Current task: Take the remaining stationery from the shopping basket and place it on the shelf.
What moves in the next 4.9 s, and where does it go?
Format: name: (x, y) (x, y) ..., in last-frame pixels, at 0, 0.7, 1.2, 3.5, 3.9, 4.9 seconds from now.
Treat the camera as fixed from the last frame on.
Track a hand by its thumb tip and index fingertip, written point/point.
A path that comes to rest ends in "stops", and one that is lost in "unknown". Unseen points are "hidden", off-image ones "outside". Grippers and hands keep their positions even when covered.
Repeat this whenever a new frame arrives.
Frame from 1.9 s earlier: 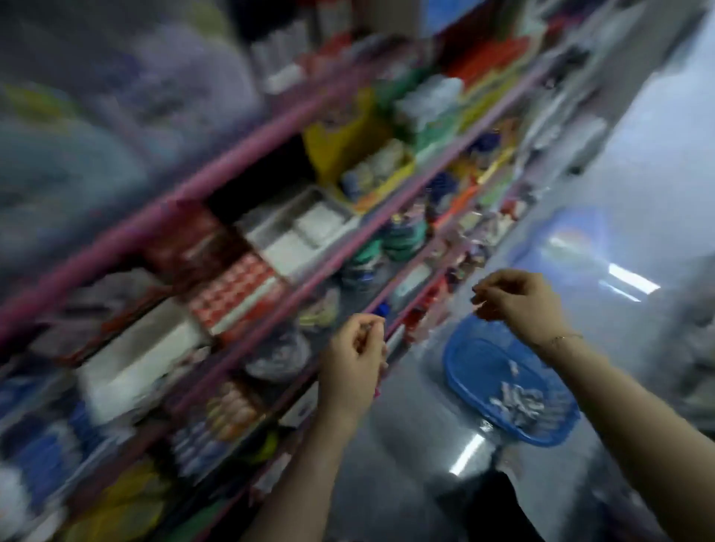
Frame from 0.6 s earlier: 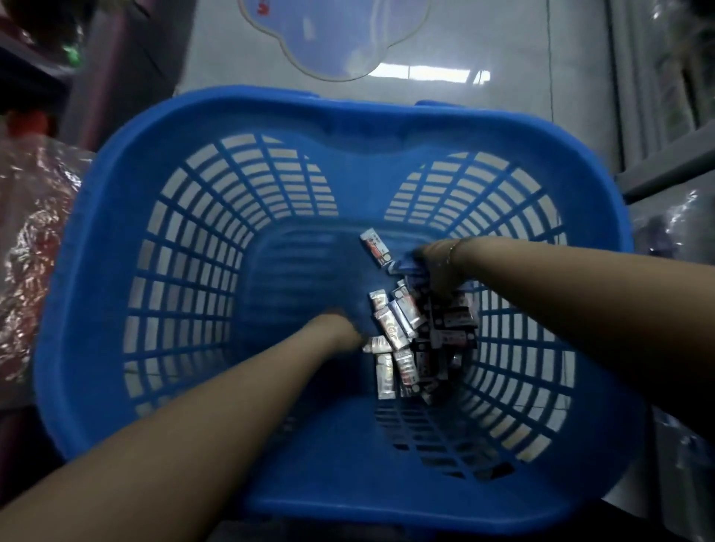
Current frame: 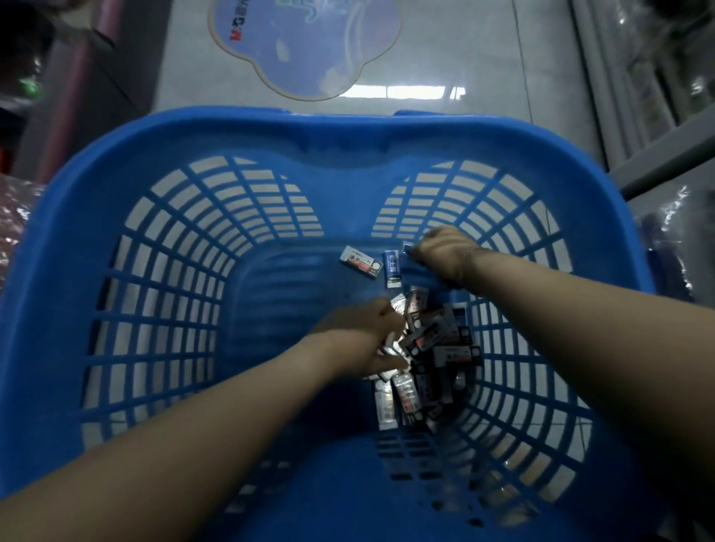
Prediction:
bunch of blue erasers: (411, 250) (420, 253) (473, 298) (440, 338) (419, 330) (350, 370)
left hand: (404, 359)/(397, 332) (342, 305)/(339, 316) (415, 324)/(409, 297) (358, 343)/(347, 326) (365, 342)/(356, 321) (240, 349)/(230, 329)
right hand: (408, 251)/(410, 260) (410, 250)/(408, 252) (466, 286)/(459, 285) (434, 341)/(438, 344) (440, 362)/(442, 360) (352, 369)/(340, 358)

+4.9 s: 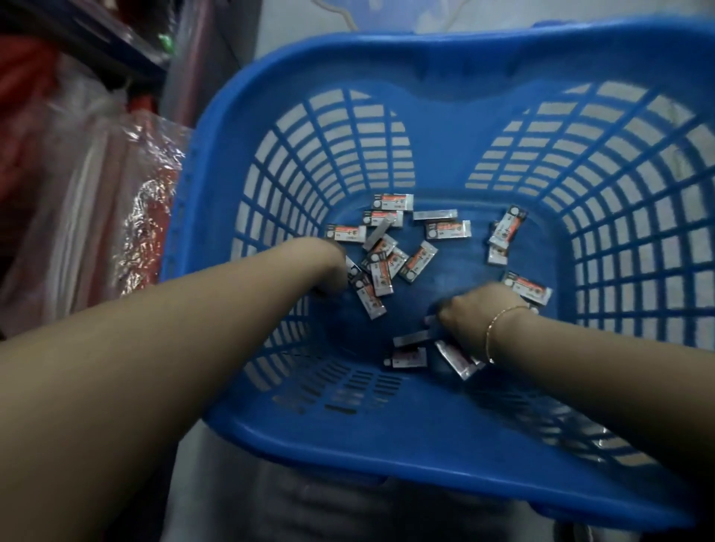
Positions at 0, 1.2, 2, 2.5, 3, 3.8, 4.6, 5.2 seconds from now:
bunch of blue erasers: (436, 320) (451, 300) hidden hidden hidden hidden hidden hidden
left hand: (333, 290)/(323, 273) (356, 317)/(368, 283) unknown
right hand: (439, 318)/(425, 309) (463, 300)/(437, 266) unknown

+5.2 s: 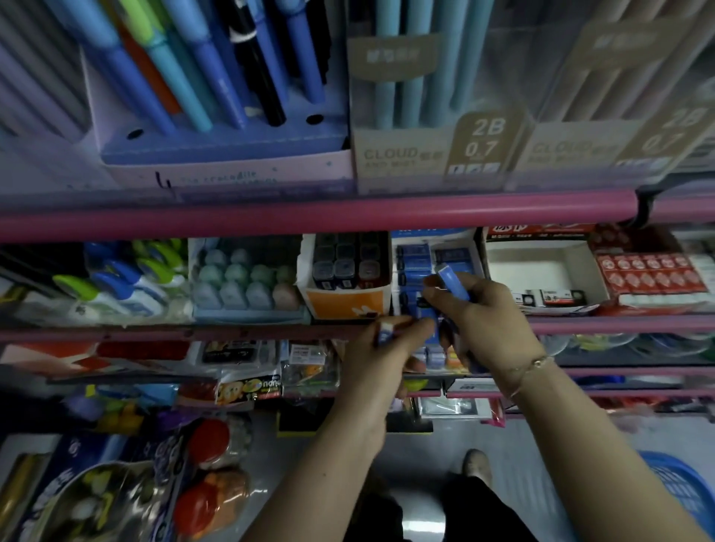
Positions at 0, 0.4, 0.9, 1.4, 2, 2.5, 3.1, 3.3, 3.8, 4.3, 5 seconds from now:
bunch of blue erasers: (451, 293) (450, 307) (436, 269) (450, 271) (453, 344) (443, 289) (444, 272) (444, 266) (492, 314) (448, 268) (478, 254)
bunch of blue erasers: (393, 333) (407, 344) (392, 361) (374, 347) (383, 334) (355, 365) (363, 371) (379, 357) (459, 322) (425, 284) (428, 261)
left hand: (426, 321)/(421, 320) (430, 309)/(424, 316) (413, 344)/(420, 331) (381, 320)/(377, 321) (410, 310)/(403, 327) (360, 324)/(374, 347) (370, 352)/(384, 356) (386, 348)/(393, 344) (468, 328)/(479, 328) (430, 306)/(432, 286) (448, 271)/(463, 268)
right hand: (428, 286)/(424, 292) (425, 308)/(420, 315) (428, 283)/(427, 281) (434, 276)/(435, 280) (417, 337)/(423, 347) (430, 300)/(440, 299) (432, 290)/(430, 281) (444, 273)/(438, 273) (476, 314)/(472, 327) (450, 256)/(444, 249) (478, 255)/(473, 254)

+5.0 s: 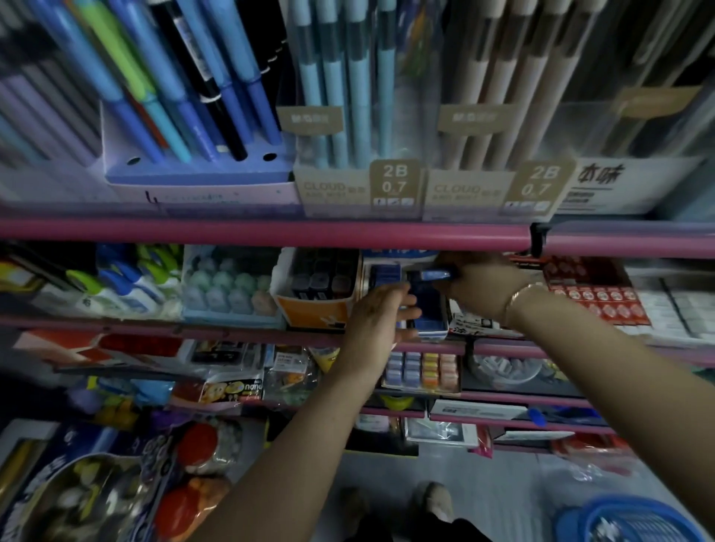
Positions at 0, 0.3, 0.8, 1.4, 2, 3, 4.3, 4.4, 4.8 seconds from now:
bunch of blue erasers: (436, 276) (483, 331) (446, 314) (486, 320) (527, 326) (425, 274) (434, 306) (436, 312) (426, 285)
left hand: (402, 289)/(417, 287) (410, 287)/(405, 280) (427, 300)/(416, 287) (389, 323)/(396, 294) (431, 291)/(427, 274) (408, 278)/(407, 276) (455, 319)/(442, 319) (449, 319)/(423, 299) (418, 276)/(414, 271)
right hand: (435, 277)/(433, 276) (440, 294)/(442, 284) (422, 323)/(413, 309) (431, 302)/(425, 303) (507, 282)/(488, 281) (437, 280)/(430, 273) (446, 309)/(440, 308) (447, 311)/(440, 313) (476, 317)/(454, 305)

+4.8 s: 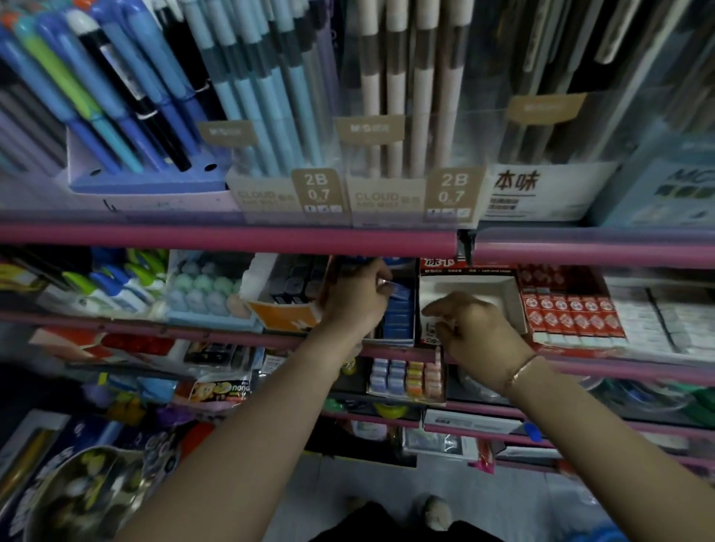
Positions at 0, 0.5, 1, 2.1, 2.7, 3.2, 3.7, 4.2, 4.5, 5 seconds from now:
left hand: (389, 282)/(386, 277) (365, 316)/(374, 280) (369, 338)/(352, 297) (354, 343)/(340, 326) (330, 338)/(332, 325) (330, 345)/(332, 330) outside outside outside outside
right hand: (440, 324)/(421, 312) (398, 330)/(399, 285) (370, 342)/(384, 293) (357, 288)/(351, 266) (423, 359)/(422, 348) (414, 360)/(411, 349) outside outside outside outside

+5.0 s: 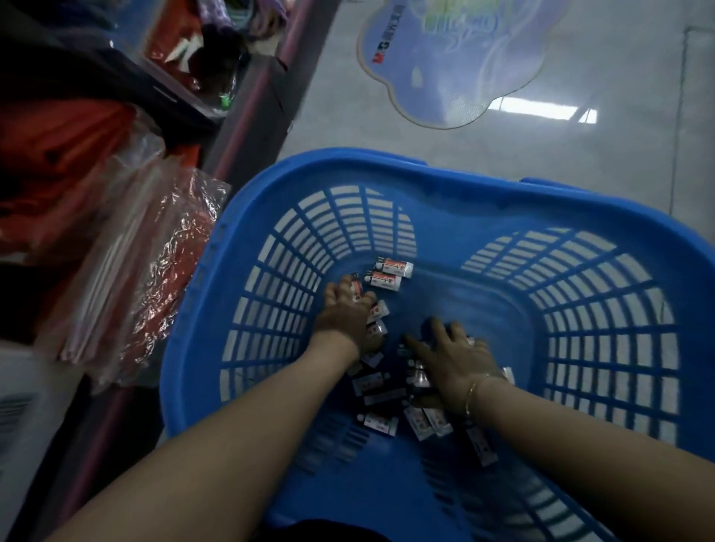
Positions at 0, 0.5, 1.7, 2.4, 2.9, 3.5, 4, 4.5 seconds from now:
bunch of white, red and black erasers: (357, 295) (370, 293) (361, 310) hidden hidden hidden hidden hidden
bunch of white, red and black erasers: (418, 369) (410, 353) hidden hidden hidden hidden hidden hidden
left hand: (383, 335)/(372, 290) (376, 311)/(364, 270) (366, 322)/(368, 315) unknown
right hand: (411, 396)/(402, 328) (405, 355)/(408, 319) (397, 350)/(391, 300) unknown

